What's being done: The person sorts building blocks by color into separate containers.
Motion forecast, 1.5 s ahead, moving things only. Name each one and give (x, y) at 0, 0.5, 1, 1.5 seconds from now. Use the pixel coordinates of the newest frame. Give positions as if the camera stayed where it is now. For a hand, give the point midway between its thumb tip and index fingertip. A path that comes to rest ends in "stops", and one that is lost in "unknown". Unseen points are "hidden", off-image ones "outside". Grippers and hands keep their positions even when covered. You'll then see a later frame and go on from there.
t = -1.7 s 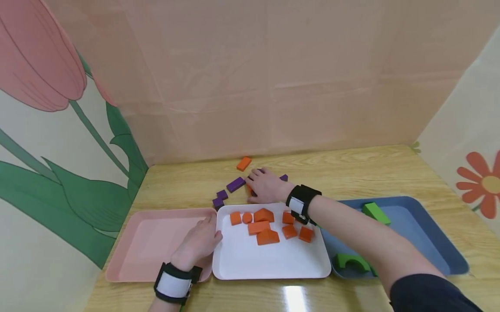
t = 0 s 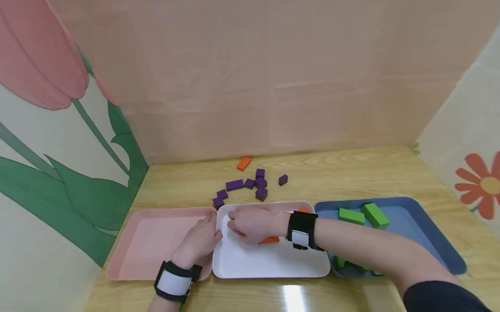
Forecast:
right hand: (250, 233) (244, 224) (253, 204) unknown

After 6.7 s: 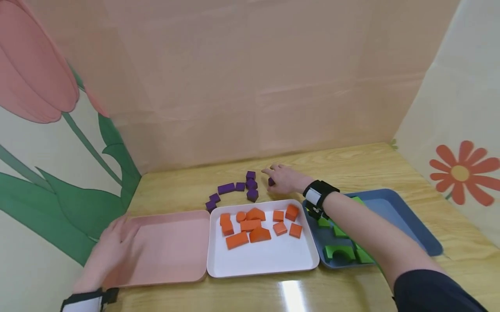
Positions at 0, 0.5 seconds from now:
left hand: (145, 218) (131, 235)

